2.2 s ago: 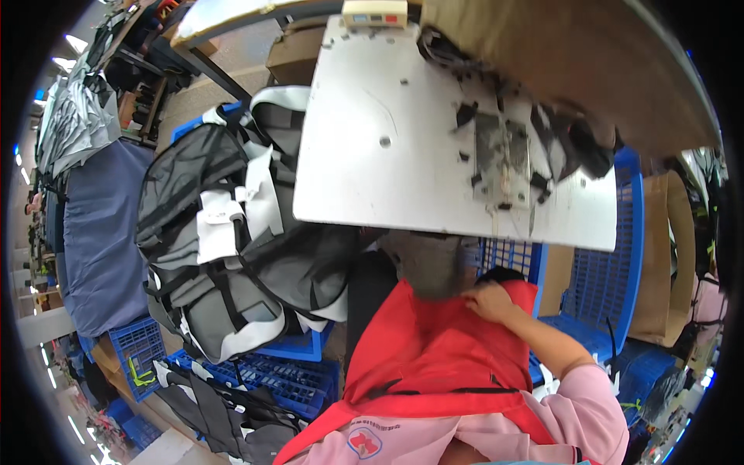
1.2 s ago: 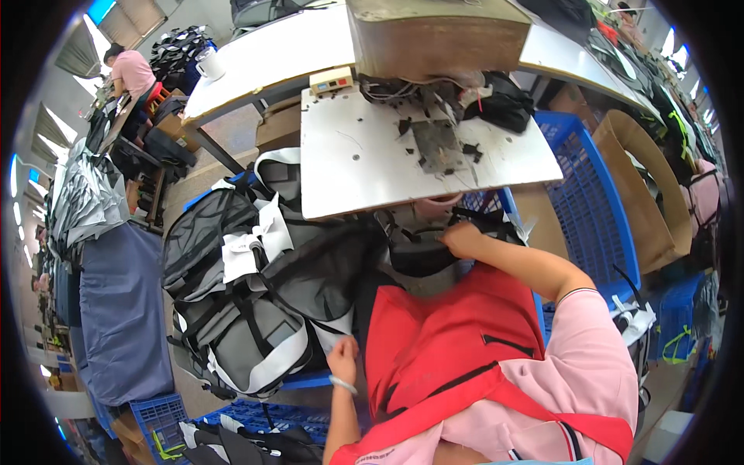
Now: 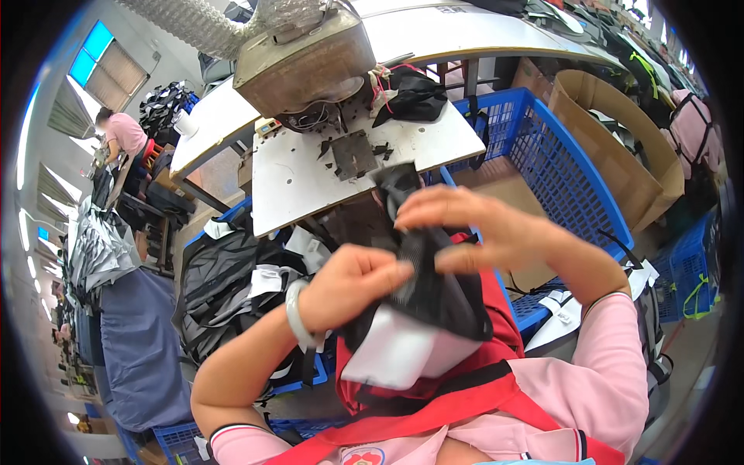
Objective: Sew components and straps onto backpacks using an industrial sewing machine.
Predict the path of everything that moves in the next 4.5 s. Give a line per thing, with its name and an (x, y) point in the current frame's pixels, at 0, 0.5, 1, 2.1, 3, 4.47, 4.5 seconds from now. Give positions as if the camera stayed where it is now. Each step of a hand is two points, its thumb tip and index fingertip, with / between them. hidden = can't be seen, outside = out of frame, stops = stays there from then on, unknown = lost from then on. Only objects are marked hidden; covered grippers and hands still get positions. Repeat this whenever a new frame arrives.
gray and white backpack panel: (436, 273) (441, 298) (417, 224) (411, 184) hidden hidden hidden
gray and white backpack panel: (378, 331) (382, 331) (352, 273) (347, 233) (423, 273) (432, 265) (431, 264)
gray and white backpack panel: hidden hidden hidden hidden (248, 282) (351, 307) (361, 331)
left hand: (409, 267)/(399, 297) (397, 296)/(368, 291) (337, 193)/(341, 186) (335, 148)/(335, 145) (328, 268)/(342, 260) (389, 284)/(375, 281) (386, 296)/(374, 288)
right hand: (449, 274)/(411, 225) (415, 274)/(396, 263) (378, 184)/(379, 181) (371, 138)/(375, 135) (493, 263)/(468, 258) (468, 286)/(465, 259) (451, 282)/(446, 256)

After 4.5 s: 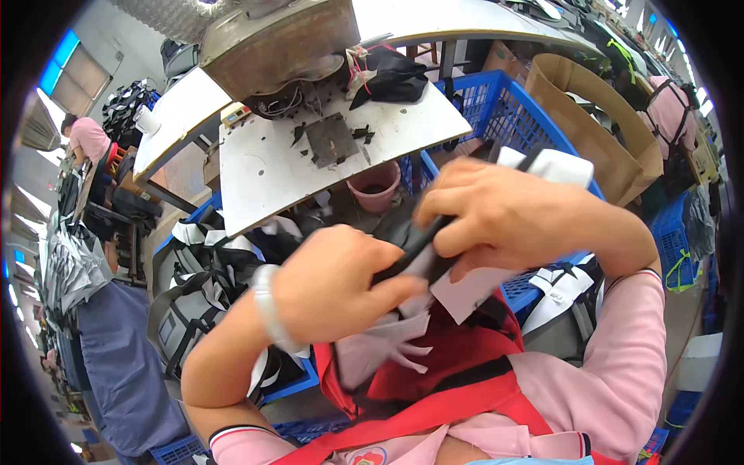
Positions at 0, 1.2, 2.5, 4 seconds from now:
gray and white backpack panel: hidden (420, 166) (605, 235) (567, 324)
gray and white backpack panel: (448, 256) (360, 198) (585, 164) hidden
gray and white backpack panel: (366, 337) (302, 225) (343, 258) (427, 238)
left hand: (394, 295)/(378, 287) (315, 152)/(318, 141) (321, 233)/(326, 221) (314, 264)/(315, 241)
right hand: (468, 274)/(462, 246) (368, 132)/(369, 124) (683, 182)/(677, 177) (484, 229)/(474, 221)

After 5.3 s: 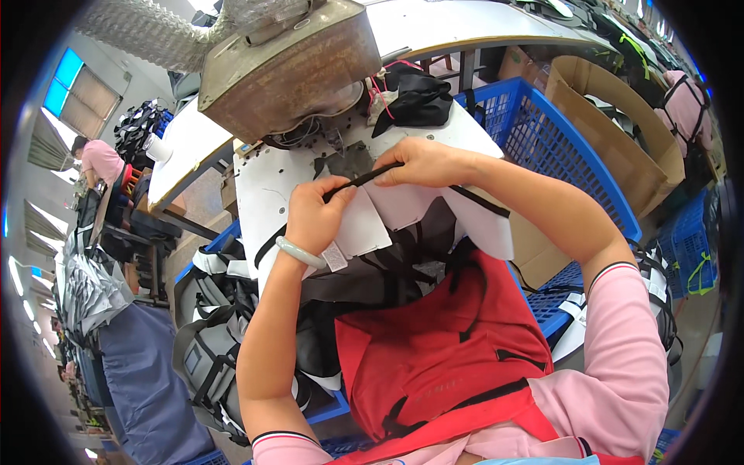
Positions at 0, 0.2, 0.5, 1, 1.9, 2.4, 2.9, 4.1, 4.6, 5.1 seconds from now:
gray and white backpack panel: (436, 227) (425, 219) (417, 215) (419, 213) (537, 329) (592, 317) (626, 306) (476, 264) (471, 221) (467, 198)
gray and white backpack panel: (337, 256) (335, 249) (329, 245) (332, 241) (422, 245) (506, 323) (472, 310) (410, 292) (392, 231) (391, 210)
gray and white backpack panel: hidden hidden hidden hidden hidden hidden hidden (382, 342) (373, 287) (371, 265)
left hand: (349, 191)/(349, 189) (342, 179)/(341, 178) (340, 172)/(337, 171) (331, 163)/(330, 161) (232, 193)/(254, 173) (411, 272)/(414, 262) (418, 356)/(407, 348) (391, 311)/(384, 287) (350, 207)/(347, 194) (343, 178)/(342, 170)
right hand: (382, 186)/(380, 178) (369, 172)/(373, 166) (365, 167)/(370, 162) (361, 155)/(363, 148) (535, 261)/(529, 245) (611, 261)/(614, 238) (639, 222)/(640, 220) (423, 276)/(418, 265) (413, 194)/(415, 183) (401, 169)/(400, 158)

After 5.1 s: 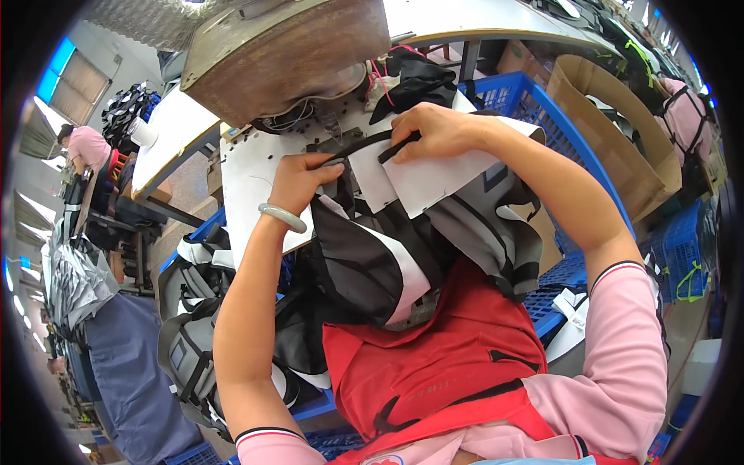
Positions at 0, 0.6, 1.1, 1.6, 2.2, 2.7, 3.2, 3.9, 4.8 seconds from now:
gray and white backpack panel: (477, 198) (491, 198) (675, 299) (592, 372) (585, 382) stops
gray and white backpack panel: (389, 203) (390, 199) (582, 177) hidden hidden hidden hidden hidden hidden
gray and white backpack panel: (366, 262) (362, 261) (371, 309) (343, 285) (345, 312) (376, 308) (501, 314) (500, 373) (441, 219)
gray and white backpack panel: hidden hidden hidden hidden hidden (290, 337) (304, 307) (372, 420) (320, 277)
left hand: (339, 167)/(337, 158) (326, 159)/(322, 148) (340, 280)/(339, 272) (372, 289)/(371, 282) (371, 276)/(363, 267) (350, 305)/(349, 296) (361, 273)/(341, 253) (391, 374)/(402, 335) (328, 218)/(334, 195)
right hand: (403, 160)/(402, 148) (402, 147)/(401, 133) (627, 186)/(625, 169) (633, 382)/(625, 385) (542, 288)/(551, 259) (413, 299)/(407, 287) (650, 313)/(671, 247) (453, 390)/(430, 322) (382, 182)/(379, 177)

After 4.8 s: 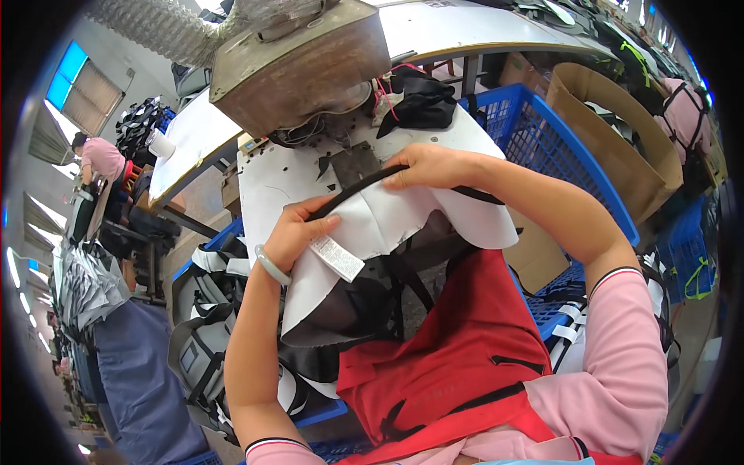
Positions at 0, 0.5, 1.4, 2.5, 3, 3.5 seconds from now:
gray and white backpack panel: (442, 221) (425, 204) (451, 189) (504, 276) (456, 293) (500, 302)
gray and white backpack panel: (331, 273) (326, 251) (329, 250) (414, 361) (375, 351) (403, 374)
gray and white backpack panel: hidden hidden hidden (300, 347) (285, 337) (249, 349)
left hand: (339, 221)/(344, 201) (333, 190)/(338, 175) (307, 189)/(311, 175) (353, 284)/(361, 274) (272, 289)/(275, 284) (369, 394)/(366, 383)
right hand: (387, 188)/(385, 184) (379, 165)/(380, 166) (429, 142)/(427, 134) (512, 336)/(491, 343) (476, 350)/(463, 348) (533, 353)/(529, 345)

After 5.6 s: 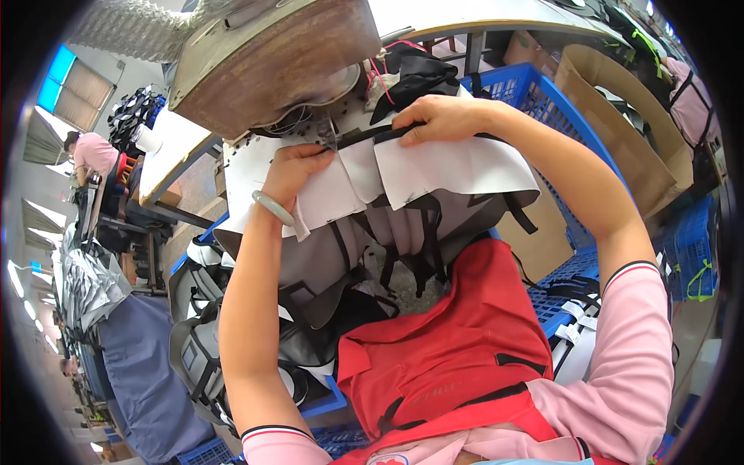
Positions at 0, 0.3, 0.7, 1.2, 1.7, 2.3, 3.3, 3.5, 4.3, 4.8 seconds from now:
gray and white backpack panel: (453, 192) (471, 202) (533, 256) (662, 337) (600, 412) (610, 364) (647, 340) stops
gray and white backpack panel: (378, 203) (378, 195) (460, 185) (679, 273) hidden hidden hidden hidden hidden hidden
gray and white backpack panel: (314, 238) (309, 238) (321, 306) (363, 312) (367, 305) (346, 330) (326, 319) (334, 320) (334, 320) (333, 330)
black-handled scissors: hidden hidden hidden hidden hidden hidden hidden (426, 128) (443, 153) (434, 243)
left hand: (331, 156)/(332, 153) (314, 156)/(316, 152) (317, 253)/(318, 244) (381, 293)/(378, 293) (385, 291)/(377, 288) (365, 299)/(370, 290) (383, 328)/(383, 322) (386, 327)/(386, 321) (385, 324)/(385, 318) (374, 320)/(374, 312)
right hand: (405, 144)/(400, 134) (416, 141)/(408, 127) (520, 203)/(517, 186) unknown

